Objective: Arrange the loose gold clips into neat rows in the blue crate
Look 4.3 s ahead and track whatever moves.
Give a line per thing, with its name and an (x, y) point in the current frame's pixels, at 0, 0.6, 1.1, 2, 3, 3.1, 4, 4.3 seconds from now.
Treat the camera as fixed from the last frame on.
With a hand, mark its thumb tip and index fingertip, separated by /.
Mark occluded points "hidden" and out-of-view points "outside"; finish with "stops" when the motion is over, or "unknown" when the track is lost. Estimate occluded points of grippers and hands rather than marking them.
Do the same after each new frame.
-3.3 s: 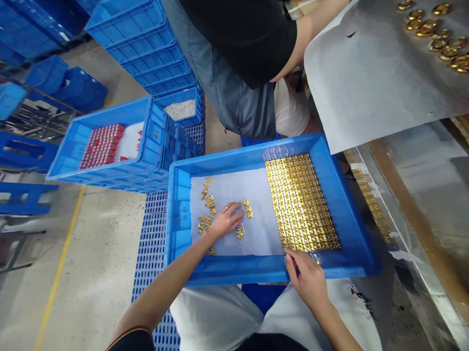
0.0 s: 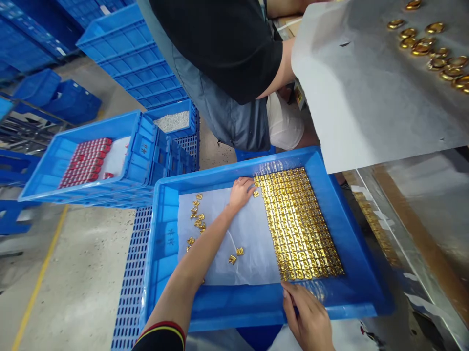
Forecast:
gold clip: (240, 252) (240, 252) (240, 252) (240, 252) (240, 252) (243, 244) (258, 198) (259, 196)
left hand: (255, 187)/(255, 185) (249, 192)/(250, 191) (255, 198)/(255, 196) (253, 192)/(253, 186) (238, 260)/(238, 254) (242, 250)/(241, 248) (255, 202)/(258, 199) (256, 200)/(258, 197)

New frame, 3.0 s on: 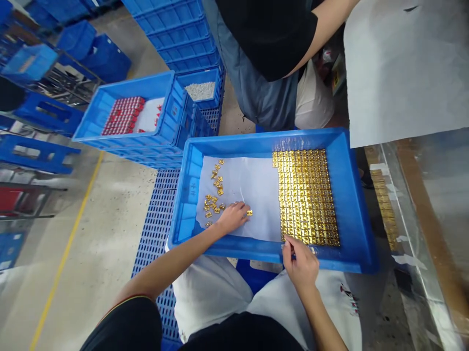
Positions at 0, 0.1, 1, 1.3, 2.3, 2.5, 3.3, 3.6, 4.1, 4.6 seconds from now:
gold clip: (249, 213) (253, 208) (274, 171) stops
gold clip: hidden hidden hidden hidden (264, 183) (270, 180) (275, 175) stops
gold clip: hidden hidden hidden hidden hidden hidden hidden (217, 166) (229, 163) (276, 184)
left hand: (248, 218)/(248, 213) (252, 211)/(252, 209) (271, 174)/(274, 172) (272, 172)/(274, 170) (258, 186)/(262, 189) (265, 180)/(270, 179) (273, 177)/(275, 176) (239, 170)/(242, 165) (229, 163)/(231, 165) (276, 185)/(274, 188)

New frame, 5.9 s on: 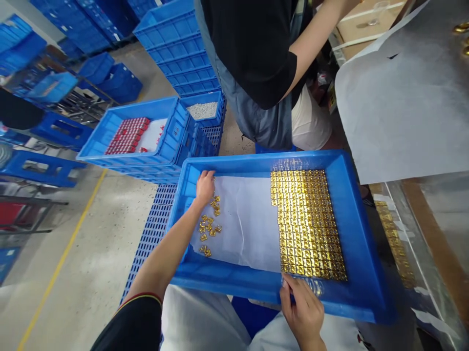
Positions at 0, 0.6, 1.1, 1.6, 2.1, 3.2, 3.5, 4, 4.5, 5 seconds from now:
gold clip: (213, 176) (254, 205) (273, 208) stops
gold clip: hidden (213, 192) (213, 192) (213, 192) (220, 192) (269, 218) (270, 218) (275, 214) stops
gold clip: hidden hidden (211, 197) (211, 197) (211, 197) (211, 197) (211, 197) (211, 197) (208, 199) (243, 210)
left hand: (212, 181)/(217, 175) (251, 203)/(251, 206) (267, 214)/(269, 209) (272, 211)/(271, 212) (230, 198)/(234, 195) (260, 220)/(268, 222) (268, 222)/(267, 217) (274, 218)/(274, 216) (206, 200)/(211, 195) (240, 212)/(244, 213)

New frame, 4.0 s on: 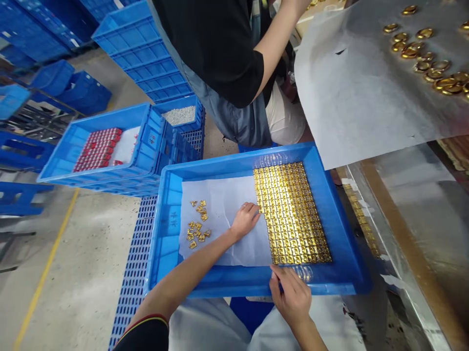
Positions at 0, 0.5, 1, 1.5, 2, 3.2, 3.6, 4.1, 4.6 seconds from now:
gold clip: (193, 204) (191, 204) (228, 211) (248, 221) (256, 223) (262, 217) stops
left hand: (260, 213)/(260, 211) (190, 206)/(195, 200) (225, 213)/(230, 214) (240, 217)/(244, 215) (253, 226)/(257, 222) (257, 212)/(254, 206) (255, 204)/(254, 203) (248, 181)/(250, 185) (222, 190)/(225, 189)

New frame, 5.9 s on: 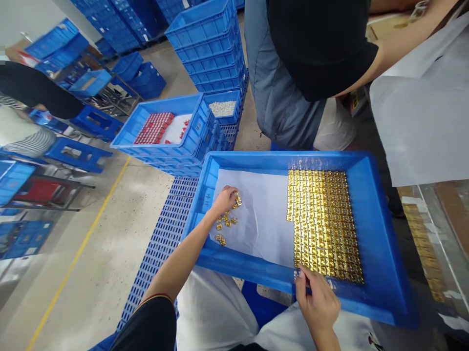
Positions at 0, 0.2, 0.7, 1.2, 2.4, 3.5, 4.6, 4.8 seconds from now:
gold clip: (237, 195) (237, 193) (245, 193) (244, 196) (288, 223) (292, 225) (288, 224) (288, 224)
left hand: (234, 196)/(239, 193) (237, 197)/(238, 191) (241, 196)/(245, 193) (241, 195)/(245, 196) (282, 238)/(282, 225) (285, 232)/(292, 219) (248, 210)/(252, 203) (222, 213)/(226, 203)

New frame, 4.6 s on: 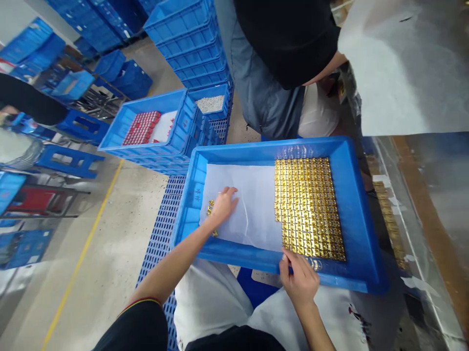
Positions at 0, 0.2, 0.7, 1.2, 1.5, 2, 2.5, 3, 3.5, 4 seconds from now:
gold clip: (212, 204) (212, 204) (211, 206) (213, 209) (239, 217) (269, 223) stops
gold clip: (225, 213) (225, 213) (225, 212) (256, 232) (276, 245) (280, 242) (265, 239) (265, 235) (264, 231) (265, 228)
left hand: (235, 201)/(239, 194) (211, 206)/(215, 196) (209, 210)/(214, 206) (210, 211)/(214, 212) (237, 215)/(237, 217) (267, 223)/(264, 227) (254, 231)/(256, 229) (266, 242)/(266, 236) (257, 232)/(258, 226) (263, 233)/(262, 227)
right hand: (285, 255)/(279, 248) (282, 252)/(278, 246) (222, 216)/(222, 212) (252, 233)/(250, 235) (272, 246)/(272, 249) (279, 248)/(278, 239) (263, 239)/(263, 244) (276, 252)/(271, 248) stops

